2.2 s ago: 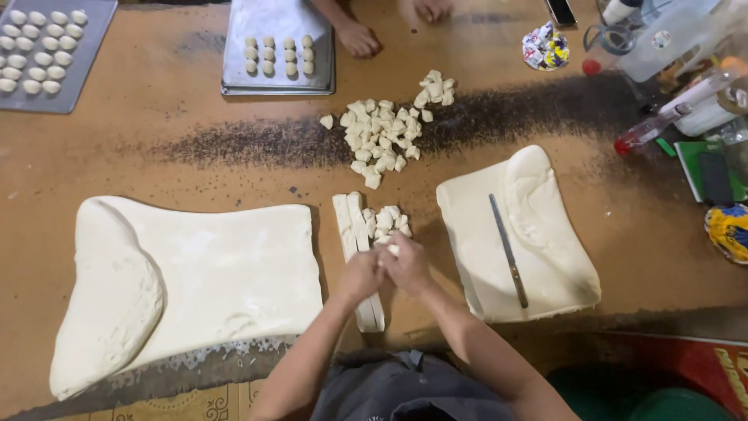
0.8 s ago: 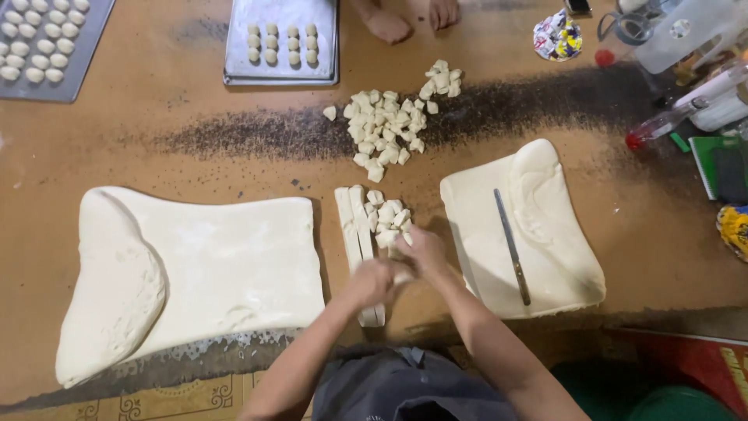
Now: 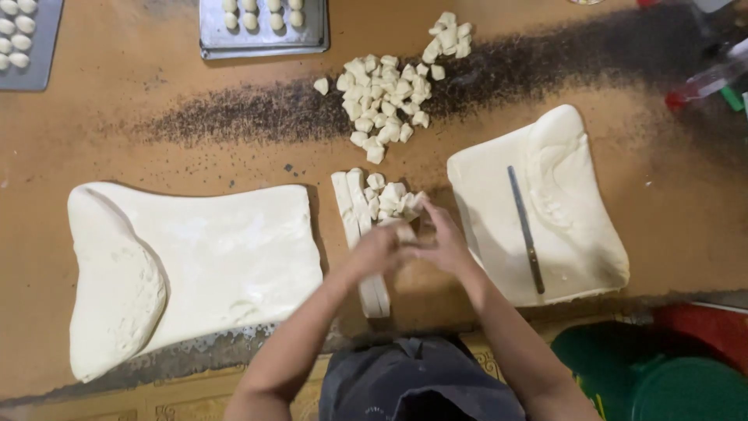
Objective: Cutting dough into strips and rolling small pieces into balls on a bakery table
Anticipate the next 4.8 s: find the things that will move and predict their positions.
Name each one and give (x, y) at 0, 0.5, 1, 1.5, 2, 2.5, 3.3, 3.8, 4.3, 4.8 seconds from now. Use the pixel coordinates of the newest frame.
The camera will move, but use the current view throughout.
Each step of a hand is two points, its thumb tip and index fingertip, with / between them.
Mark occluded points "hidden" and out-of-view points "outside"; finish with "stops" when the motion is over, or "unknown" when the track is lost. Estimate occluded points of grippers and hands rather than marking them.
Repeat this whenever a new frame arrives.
long dough strip: (366, 228) (366, 228) (357, 221) (371, 331) (394, 271) (323, 306) (328, 296) (332, 277) (319, 269) (312, 278)
handful of dough pieces: (394, 202) (412, 141) (415, 18) stops
left hand: (427, 262)/(405, 258) (393, 147)/(392, 125) (342, 251)/(349, 235) (368, 288)/(362, 269) (350, 299)/(332, 243) (402, 287)/(399, 248) (406, 296)/(396, 261) (421, 287)/(425, 282) (407, 255)/(399, 250) (389, 249)/(394, 230)
right hand: (410, 256)/(423, 202) (385, 152)/(394, 117) (313, 173)/(335, 164) (381, 374)/(394, 332) (475, 263)/(499, 265) (365, 299)/(380, 294) (406, 271)/(410, 231) (402, 239)/(426, 238) (398, 233)/(414, 241) (377, 256)/(373, 247)

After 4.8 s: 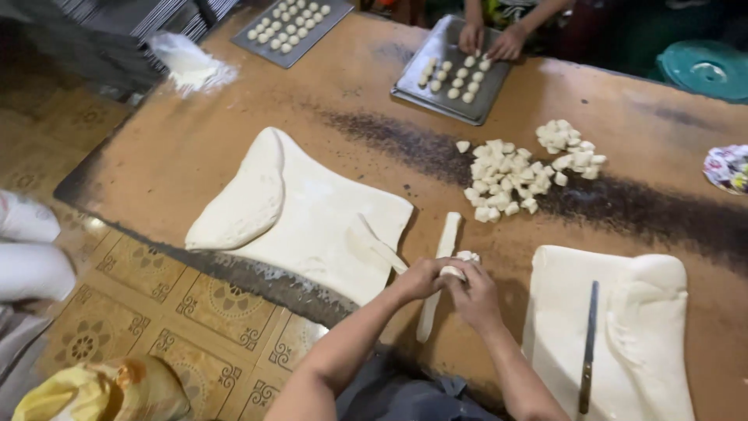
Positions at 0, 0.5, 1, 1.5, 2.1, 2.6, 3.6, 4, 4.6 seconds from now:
long dough strip: (392, 257) (382, 251) (369, 231) (374, 231) (379, 247) (376, 243) (385, 247) (402, 277) (405, 280)
left hand: (455, 278)/(467, 266) (418, 284)/(448, 238) (405, 261)/(420, 238) (418, 257)/(424, 256) (426, 284)/(432, 288) (417, 272)/(412, 272) (380, 255)/(407, 212) (409, 284)/(415, 285) (412, 285)/(423, 285)
right hand: (446, 274)/(447, 264) (420, 272)/(432, 272) (414, 253)/(435, 233) (417, 233)/(433, 232) (423, 260)/(440, 254) (415, 245)/(421, 250) (385, 250)/(391, 252) (420, 263)/(433, 254) (418, 254)/(438, 255)

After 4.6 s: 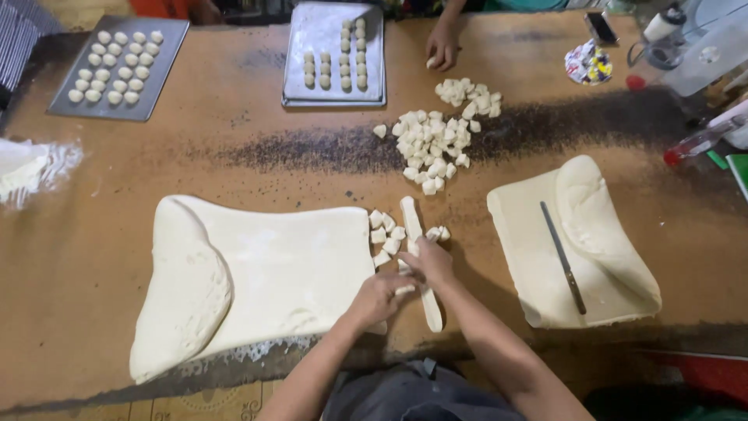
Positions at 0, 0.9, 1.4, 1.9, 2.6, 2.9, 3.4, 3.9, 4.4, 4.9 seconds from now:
long dough strip: (403, 289) (386, 266) (353, 248) (393, 245) (400, 283) (391, 262) (415, 261) (426, 299) hidden hidden
handful of dough pieces: (386, 235) (386, 235) (386, 235) (386, 235) (386, 235) (386, 235) (386, 235) (386, 235) (383, 217) (375, 113)
left hand: (412, 289)/(422, 284) (378, 274)/(390, 227) (370, 257)/(356, 235) (391, 260)/(394, 219) (403, 284)/(409, 283) (379, 275)/(391, 226) (411, 277)/(408, 261) (435, 301)/(449, 296) (377, 221)/(377, 204) (386, 228)/(375, 225)
right hand: (399, 255)/(414, 246) (384, 269)/(383, 264) (378, 269)/(382, 239) (392, 274)/(394, 242) (391, 248)/(406, 253) (388, 264)/(388, 257) (407, 276)/(408, 240) (404, 261)/(413, 256) (384, 226)/(385, 195) (432, 253)/(432, 236)

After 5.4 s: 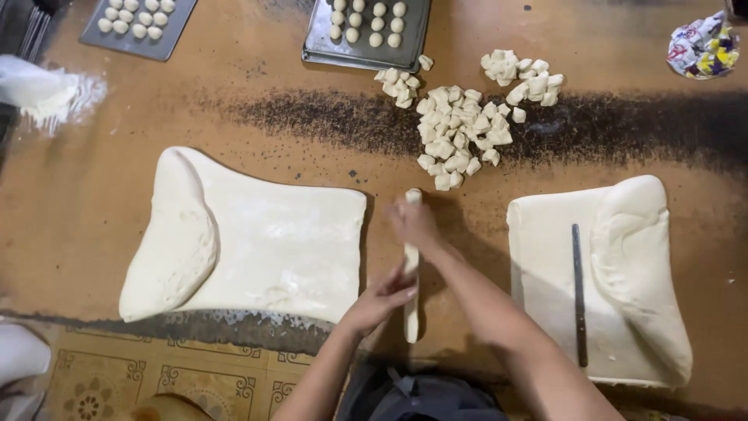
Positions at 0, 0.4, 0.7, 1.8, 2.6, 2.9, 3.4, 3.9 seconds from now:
long dough strip: (411, 264) (408, 292) (433, 277) (325, 311) (334, 292) (329, 292) (326, 284) (311, 289)
left hand: (420, 290)/(409, 261) (412, 309)/(378, 273) (364, 286)/(377, 268) (413, 298)/(409, 251) (415, 309)/(409, 307) (389, 296)/(381, 264) (402, 285)/(402, 282) (395, 306)/(408, 300)
right hand: (388, 217)/(395, 223) (393, 265)/(397, 265) (510, 279)/(527, 286) (399, 296)/(395, 289) (418, 280)/(421, 285) (408, 282)/(418, 280) (386, 282)/(393, 271) (407, 234)/(410, 242)

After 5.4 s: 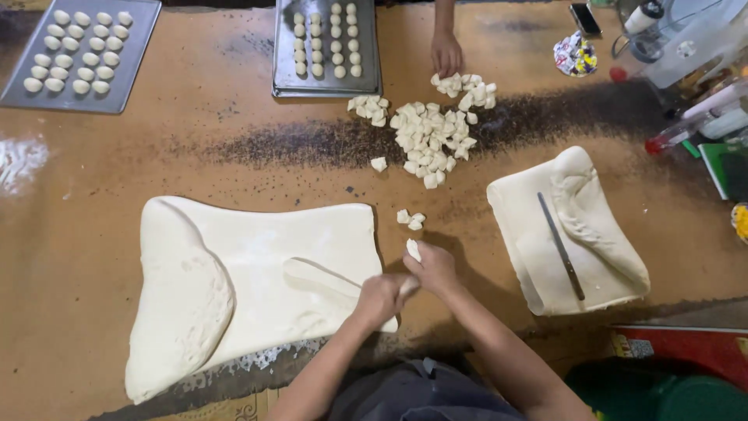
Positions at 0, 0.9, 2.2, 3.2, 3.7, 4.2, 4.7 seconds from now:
long dough strip: (340, 284) (349, 278) (325, 269) (373, 285) (390, 263) (377, 260) (394, 276)
left hand: (412, 287)/(412, 290) (402, 285)/(405, 231) (363, 273)/(373, 222) (412, 287)/(417, 287) (398, 275)/(393, 279) (371, 268)/(386, 248) (378, 286)/(396, 244)
right hand: (401, 255)/(419, 260) (408, 287)/(404, 251) (358, 265)/(354, 254) (397, 250)/(408, 243) (391, 255)/(404, 257) (376, 262)/(375, 252) (390, 286)/(398, 282)

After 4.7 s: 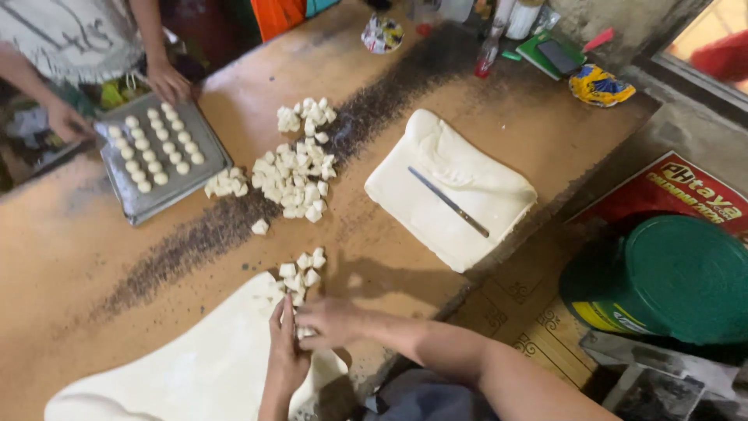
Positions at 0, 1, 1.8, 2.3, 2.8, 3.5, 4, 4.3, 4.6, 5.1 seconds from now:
long knife with dark handle: (449, 201) (449, 201) (449, 201) (449, 201) (449, 201) (449, 201) (444, 198) (450, 196) (420, 237) (293, 329)
long dough strip: (303, 329) (321, 341) (287, 313) (322, 327) (336, 299) hidden hidden hidden hidden hidden
handful of dough pieces: (297, 277) (297, 277) (297, 277) (297, 277) (297, 277) (253, 211) (243, 189) stops
left hand: (300, 344)/(288, 300) (321, 340)/(330, 328) (289, 330)/(281, 296) (331, 323)/(333, 321) (343, 327)/(341, 331) (261, 239)/(228, 211) (273, 245)/(269, 241) (320, 274)/(301, 268) (282, 343)/(270, 334) (222, 409)/(217, 399)
right hand: (300, 342)/(307, 333) (309, 293)/(318, 293) (293, 323)/(286, 291) (324, 291)/(325, 281) (321, 297)/(327, 292) (257, 219)/(249, 180) (456, 231)/(466, 212) (467, 218)/(470, 213) (439, 279)/(430, 272) (319, 361)/(325, 370)

